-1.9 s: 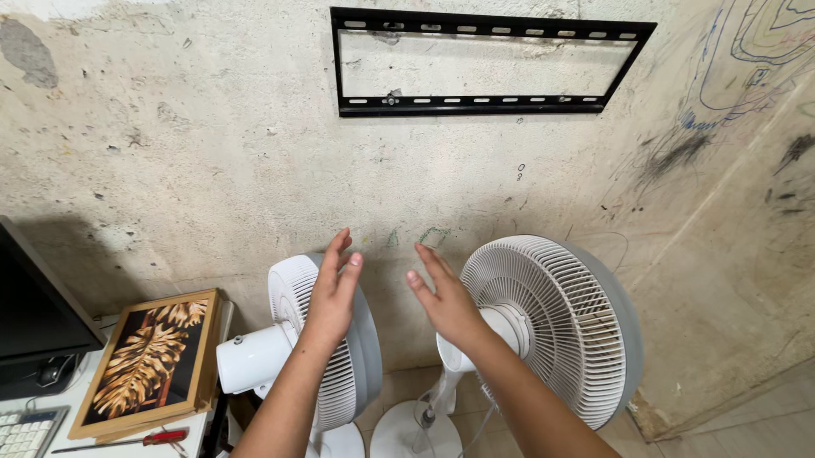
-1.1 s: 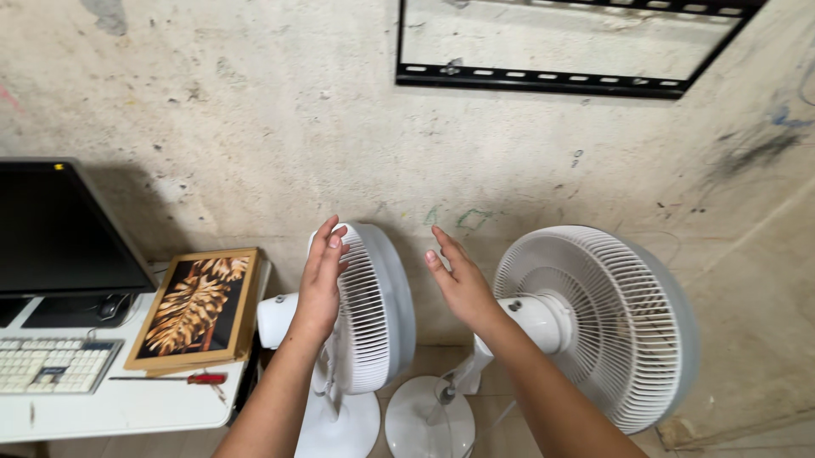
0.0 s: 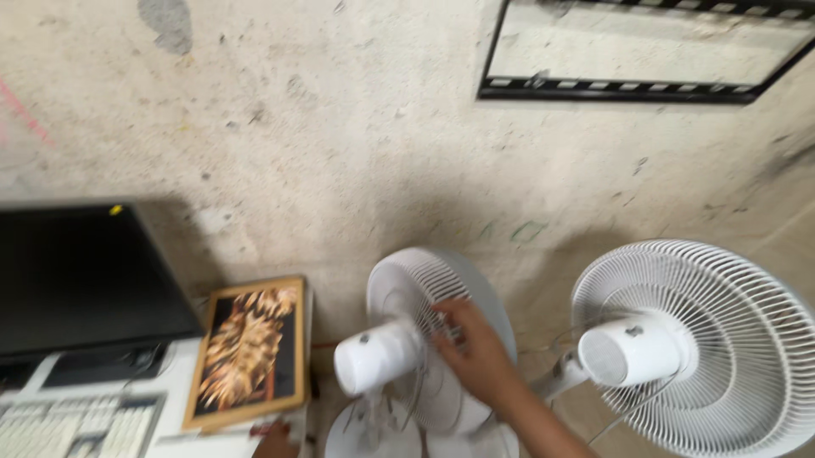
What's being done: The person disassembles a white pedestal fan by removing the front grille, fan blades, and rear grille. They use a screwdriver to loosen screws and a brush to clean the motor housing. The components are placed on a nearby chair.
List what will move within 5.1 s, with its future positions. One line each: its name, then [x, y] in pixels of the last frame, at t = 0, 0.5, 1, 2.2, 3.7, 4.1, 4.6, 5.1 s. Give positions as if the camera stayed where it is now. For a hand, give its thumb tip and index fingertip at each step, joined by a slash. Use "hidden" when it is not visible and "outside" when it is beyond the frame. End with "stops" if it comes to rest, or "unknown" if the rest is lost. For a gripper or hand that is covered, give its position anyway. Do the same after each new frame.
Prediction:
red-handled screwdriver: [229, 434] [188, 448] [336, 418] [515, 282] [433, 269] [460, 300] [464, 373] [431, 347]
gray round front fan grille: [488, 305] [488, 305] [488, 305] [482, 311] [419, 265] [434, 272] [451, 269] [466, 269]
left hand: [303, 428]/[285, 405] [302, 424]/[290, 411] [361, 457]/[348, 452] [378, 373]/[366, 339] [403, 396]/[367, 372] [388, 399]/[364, 372] [378, 306]/[364, 311] [431, 314]/[450, 240]
right hand: [434, 338]/[433, 307] [430, 355]/[428, 331] [395, 367]/[392, 371] [467, 340]/[511, 305] [448, 334]/[441, 250] [474, 317]/[472, 313] [462, 384]/[462, 356] [436, 352]/[442, 327]

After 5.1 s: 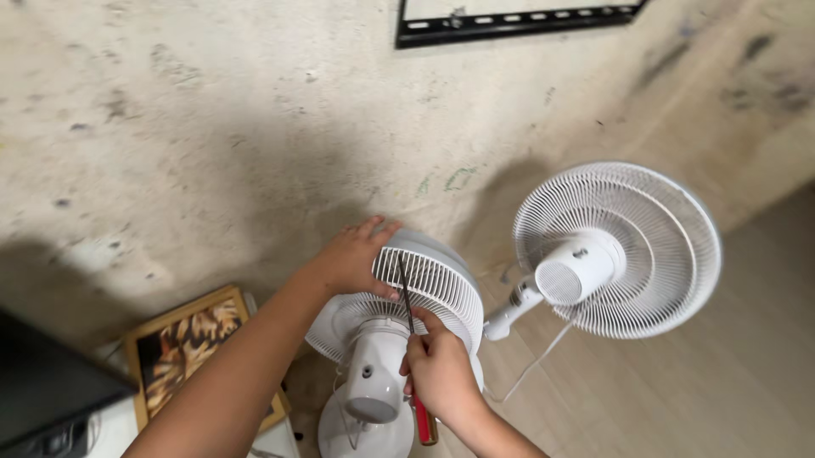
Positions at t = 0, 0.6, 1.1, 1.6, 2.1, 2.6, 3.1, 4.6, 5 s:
red-handled screwdriver: [414, 341] [392, 329] [397, 324] [402, 324] [410, 300] [416, 328] [419, 337] [416, 347] [405, 345]
white pedestal fan: [382, 341] [381, 323] stops
left hand: [394, 300]/[397, 220] [394, 289]/[416, 224] [396, 290]/[417, 228] [397, 289]/[415, 226] [403, 287]/[412, 224] [403, 286]/[421, 230] [402, 286]/[422, 231] [398, 285]/[412, 237] [399, 271]/[405, 237]
right hand: [413, 340]/[410, 312] [390, 327]/[400, 301] [395, 321]/[398, 297] [399, 318]/[389, 320] [411, 325]/[421, 314] [408, 302]/[411, 312] [410, 296]/[414, 301] [416, 282]/[409, 286] [405, 282]/[406, 287]

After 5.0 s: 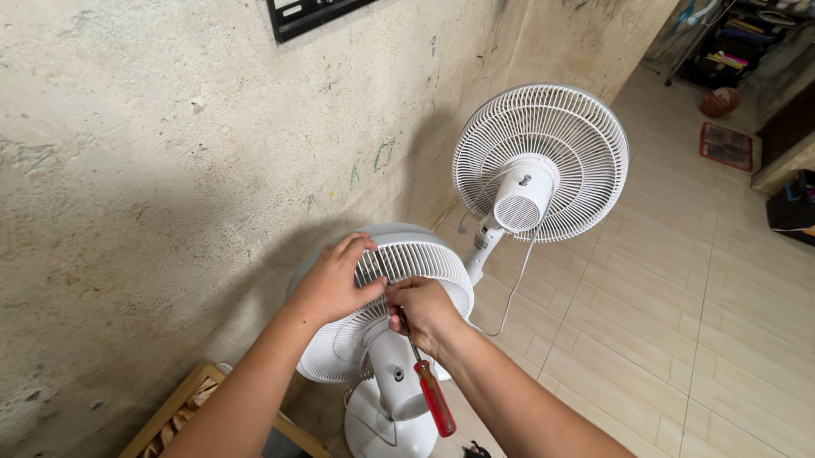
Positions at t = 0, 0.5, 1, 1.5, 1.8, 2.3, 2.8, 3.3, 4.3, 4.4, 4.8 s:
red-handled screwdriver: [414, 350] [401, 349] [396, 359] [399, 350] [400, 351] [398, 349] [399, 359] [396, 378] [404, 425] [401, 427] outside
white pedestal fan: [386, 341] [381, 345] [375, 348] [378, 346] [378, 347] [378, 348] [379, 349] [376, 352] [394, 374] stops
gray round front fan grille: [388, 235] [382, 238] [379, 239] [385, 237] [383, 237] [385, 239] [385, 239] [382, 240] [376, 260] stops
left hand: [379, 282]/[370, 247] [376, 273]/[367, 247] [376, 275]/[364, 250] [377, 272]/[365, 248] [378, 275]/[367, 248] [380, 271]/[368, 250] [381, 272]/[368, 252] [370, 276]/[359, 256] outside outside outside
right hand: [388, 290]/[391, 294] [381, 292]/[379, 294] [376, 303]/[376, 295] [381, 291]/[382, 287] [378, 293]/[382, 286] [378, 290]/[373, 290] [382, 291]/[380, 289] [373, 303]/[374, 301] [352, 390]/[349, 389] [344, 398]/[341, 397] [293, 449]/[292, 447]

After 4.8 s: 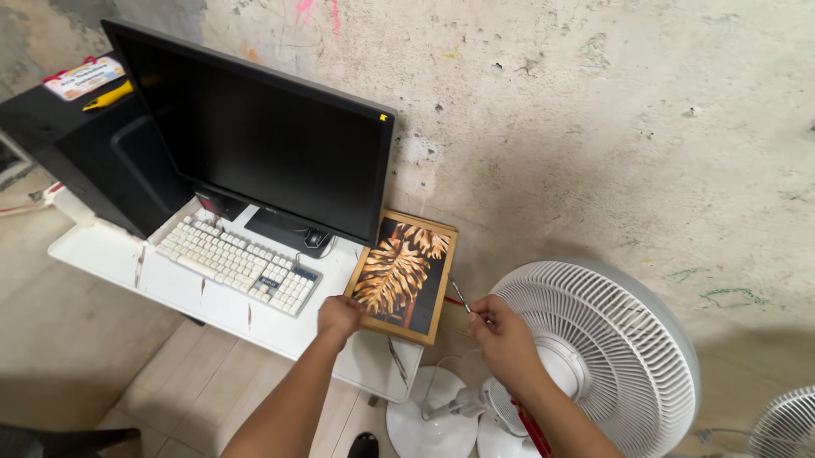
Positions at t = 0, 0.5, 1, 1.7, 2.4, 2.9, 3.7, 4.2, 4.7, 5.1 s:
red-handled screwdriver: [494, 359] [479, 344] [579, 376] [329, 367] [322, 350] [324, 344] [339, 350] stops
white pedestal fan: [550, 379] [550, 379] [550, 379] [550, 379] [550, 379] [550, 379] [567, 384] [583, 394] [604, 407] [536, 384]
gray round front fan grille: [649, 303] [649, 303] [649, 303] [649, 303] [649, 303] [649, 303] [695, 339] [728, 369] [730, 380] [658, 353]
left hand: [362, 313]/[360, 312] [358, 295]/[361, 297] [417, 308]/[417, 313] [340, 385]/[336, 370] [325, 372]/[314, 364] [322, 350]/[320, 342] [532, 397]/[475, 360] [534, 387]/[486, 378] [453, 424]/[438, 397] [495, 432]/[477, 400]
right hand: [472, 318]/[470, 316] [470, 307]/[467, 305] [602, 347]/[590, 343] [523, 323]/[515, 314] [650, 346]/[641, 336] [709, 365]/[715, 355] [669, 340]/[652, 323] [672, 374]/[656, 334] [668, 371]/[651, 338] [670, 371]/[649, 336]

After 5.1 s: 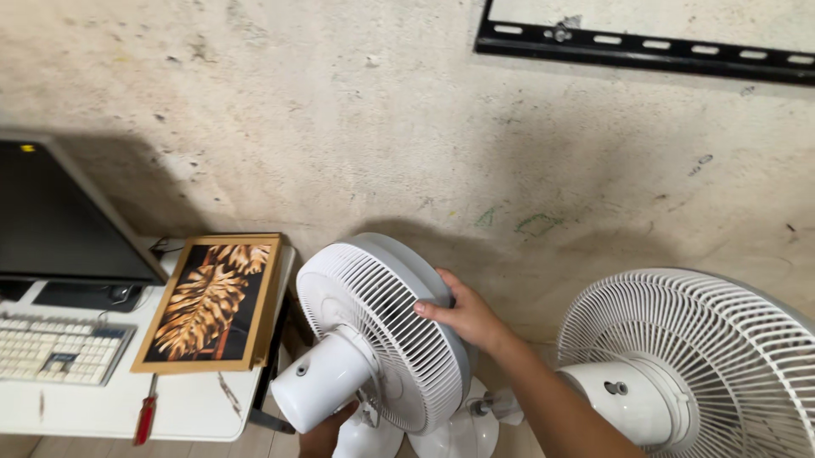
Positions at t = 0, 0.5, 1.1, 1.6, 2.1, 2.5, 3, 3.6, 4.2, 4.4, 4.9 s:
white pedestal fan: [353, 356] [350, 363] [358, 345] [346, 350] [348, 361] [356, 368] [370, 353] [378, 354] [376, 352] [377, 353] [373, 360]
gray round front fan grille: [429, 290] [434, 297] [444, 331] [419, 381] [426, 436] [457, 430] [482, 384] [496, 374] [506, 384] [506, 392] [537, 399]
left hand: [360, 411]/[344, 386] [366, 387]/[354, 372] [340, 361]/[339, 352] [308, 392]/[309, 378] [363, 382]/[336, 345] [419, 346]/[371, 303] [414, 318]/[391, 288] [411, 313]/[386, 285] [413, 318]/[392, 290] [409, 320]/[390, 293] [400, 322]/[384, 296]
right hand: [419, 307]/[421, 276] [419, 314]/[437, 279] [418, 360]/[452, 329] [395, 367]/[435, 339] [431, 323]/[456, 300] [443, 290]/[460, 268] [448, 276]/[440, 260] [444, 293]/[443, 277] [427, 309]/[459, 280] [431, 311]/[461, 279] [478, 297]/[507, 272]

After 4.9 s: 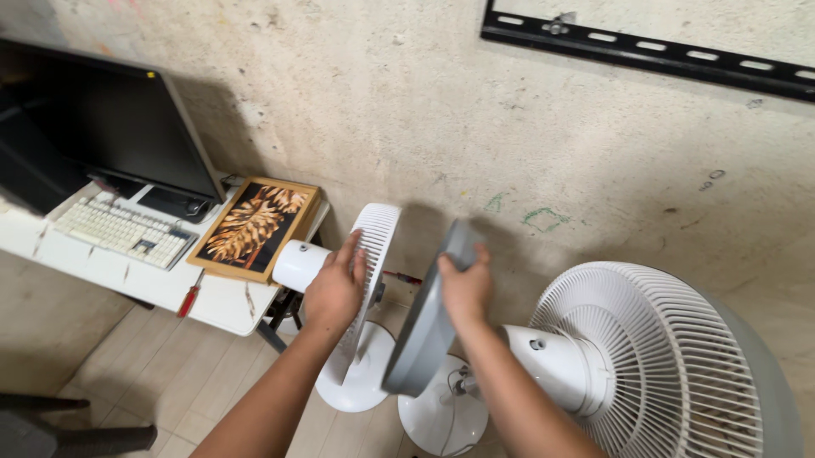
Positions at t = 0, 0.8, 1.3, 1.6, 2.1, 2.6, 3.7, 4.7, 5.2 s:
white pedestal fan: [336, 282] [324, 316] [324, 316] [324, 316] [324, 316] [324, 316] hidden hidden hidden
gray round front fan grille: [430, 309] [464, 181] [208, 276] [113, 333] [73, 358] outside outside outside outside
left hand: [362, 253]/[358, 233] [290, 226]/[326, 225] [42, 384]/[97, 362] outside/[5, 428] outside outside outside outside outside
right hand: [443, 256]/[479, 243] [676, 163]/[628, 134] [367, 211]/[374, 182] [357, 226]/[360, 206] [178, 321]/[206, 307] [48, 354]/[84, 324] [29, 448]/[31, 442] [71, 422]/[85, 434] [88, 404]/[91, 420]

